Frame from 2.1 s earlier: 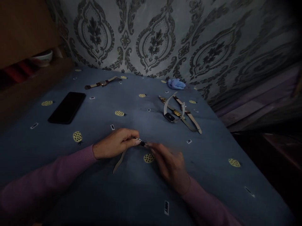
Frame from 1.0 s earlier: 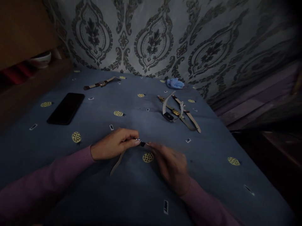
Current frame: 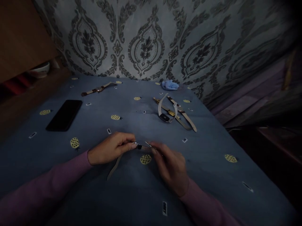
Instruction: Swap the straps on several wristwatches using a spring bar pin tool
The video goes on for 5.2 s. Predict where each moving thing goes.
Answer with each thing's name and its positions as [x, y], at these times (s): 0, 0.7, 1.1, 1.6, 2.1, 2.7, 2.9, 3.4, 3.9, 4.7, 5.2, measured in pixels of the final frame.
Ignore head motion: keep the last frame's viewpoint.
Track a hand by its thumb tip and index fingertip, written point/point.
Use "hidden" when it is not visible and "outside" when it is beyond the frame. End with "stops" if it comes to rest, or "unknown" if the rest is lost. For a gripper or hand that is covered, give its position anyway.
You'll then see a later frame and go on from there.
thin metal spring bar tool: [149, 144] [154, 141] [153, 140] [148, 142] [144, 147] [143, 147] [143, 148] [142, 148] [143, 149] [142, 149] [142, 152]
beige and black buckle strap half: [146, 149] [147, 149] [146, 149] [145, 149] [143, 150] [143, 150] [142, 150] [142, 151] [142, 151] [141, 151] [142, 154]
right hand: [154, 149]/[146, 146] [158, 143]/[150, 143] [157, 143]/[150, 143] [153, 146]/[145, 146] [148, 149]/[141, 149] [148, 149]/[141, 149] [148, 150]/[141, 149] [148, 151]/[141, 149] [148, 151]/[141, 150] [146, 151]/[144, 157] [146, 153]/[147, 157]

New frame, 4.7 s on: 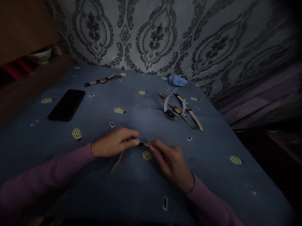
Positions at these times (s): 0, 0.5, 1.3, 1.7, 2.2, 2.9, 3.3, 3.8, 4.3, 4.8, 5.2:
small silver wristwatch with beige strap: [137, 140] [138, 143] [138, 143] [137, 143] [137, 146] [139, 146] [137, 143] [137, 142] [137, 143] [138, 145] [136, 141]
left hand: [141, 142]/[136, 149] [139, 144]/[136, 151] [139, 146]/[134, 150] [136, 147]/[134, 150] [138, 149]/[135, 152] [138, 148]/[135, 151] [137, 146]/[135, 151] stops
right hand: [150, 146]/[148, 152] [149, 148]/[150, 153] [148, 148]/[148, 152] [146, 147]/[149, 157] [148, 151]/[150, 160] [147, 150]/[147, 159] [147, 148]/[147, 154] [146, 148]/[148, 157] [146, 149]/[149, 159] [145, 149]/[148, 158] [146, 146]/[141, 142]

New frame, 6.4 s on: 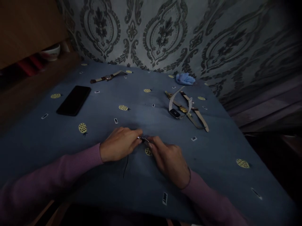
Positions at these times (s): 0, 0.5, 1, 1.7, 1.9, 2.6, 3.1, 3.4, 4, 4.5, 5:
beige and black buckle strap half: [146, 143] [146, 144] [146, 144] [146, 144] [146, 145] [147, 147] [148, 148] [150, 154] [149, 155] [145, 155] [148, 151]
right hand: [149, 143]/[146, 141] [150, 142]/[143, 141] [150, 144]/[143, 142] [149, 144]/[142, 140] [151, 147]/[145, 142] [151, 143]/[146, 144] [147, 142]/[148, 151] [147, 144]/[148, 153] [146, 144]/[149, 152] [144, 144]/[150, 152] [147, 140]/[153, 151]

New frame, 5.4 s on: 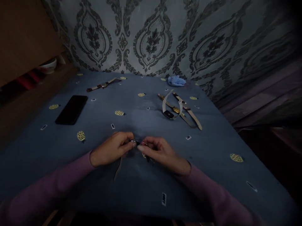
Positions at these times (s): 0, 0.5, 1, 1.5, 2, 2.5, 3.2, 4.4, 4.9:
small silver wristwatch with beige strap: [134, 142] [136, 145] [138, 133] [135, 139] [136, 143] [138, 139] [140, 132] [137, 143] [135, 143]
thin metal spring bar tool: hidden hidden hidden hidden hidden hidden [159, 126] [148, 143] [145, 147]
beige and black buckle strap half: [144, 151] [149, 152] [144, 151] [144, 148] [144, 145] [146, 140] [149, 135] hidden hidden
left hand: [137, 144]/[132, 150] [138, 140]/[132, 150] [140, 135]/[139, 138] [134, 143]/[133, 147] [131, 146]/[133, 150] [134, 139]/[132, 146] [133, 137]/[134, 139] [136, 144]/[133, 145] [136, 142]/[134, 148]
right hand: [137, 146]/[143, 152] [139, 146]/[142, 152] [139, 139]/[140, 145] [149, 130]/[152, 122] [137, 146]/[139, 152] [138, 140]/[140, 147] [141, 135]/[139, 132] [140, 145]/[138, 142] [141, 145]/[139, 150]

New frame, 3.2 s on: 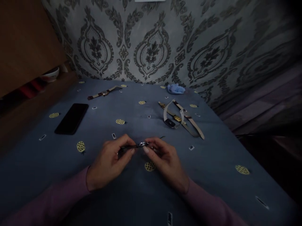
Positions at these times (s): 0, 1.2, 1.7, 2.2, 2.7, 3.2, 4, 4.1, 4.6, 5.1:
small silver wristwatch with beige strap: [143, 144] [139, 154] [136, 155] [135, 154] stops
thin metal spring bar tool: [161, 137] [151, 155] [147, 159] [146, 157] [152, 157] [143, 147] [145, 152] stops
beige and black buckle strap half: [152, 147] hidden hidden [143, 155] [147, 155] [144, 155] stops
left hand: [135, 150]/[136, 152] [137, 156]/[134, 157] [137, 154]/[135, 160] [139, 154]/[136, 158] [138, 154]/[136, 158] [138, 153]/[137, 158] stops
right hand: [143, 147]/[141, 144] [142, 158]/[140, 153] [143, 157]/[140, 162] [148, 156]/[143, 157] [155, 158]/[157, 165] [145, 150]/[146, 155] [147, 153]/[142, 155] stops

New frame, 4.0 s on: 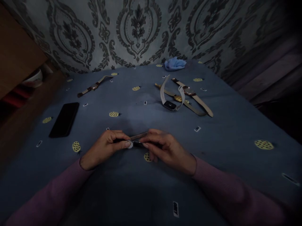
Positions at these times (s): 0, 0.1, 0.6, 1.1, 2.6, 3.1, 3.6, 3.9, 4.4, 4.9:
small silver wristwatch with beige strap: [130, 144] [130, 144] [130, 144] [130, 145] [132, 148] [132, 151] [132, 153] stops
thin metal spring bar tool: [141, 143] [140, 143] [141, 143] [141, 143] [138, 148] hidden hidden hidden hidden [136, 152]
beige and black buckle strap half: [139, 145] [139, 145] [139, 145] [139, 146] [139, 151] hidden hidden hidden hidden [140, 157]
left hand: [133, 143]/[134, 147] [132, 143]/[134, 147] [133, 143]/[134, 147] [133, 144]/[134, 148] [130, 148]/[131, 150] [132, 150]/[130, 156] [132, 153]/[128, 158] [128, 152]/[129, 155] [127, 151]/[129, 152] [130, 151]/[127, 154]
right hand: [143, 144]/[138, 147] [144, 144]/[139, 147] [143, 144]/[138, 147] [142, 145]/[138, 147] [142, 149]/[136, 154] unknown

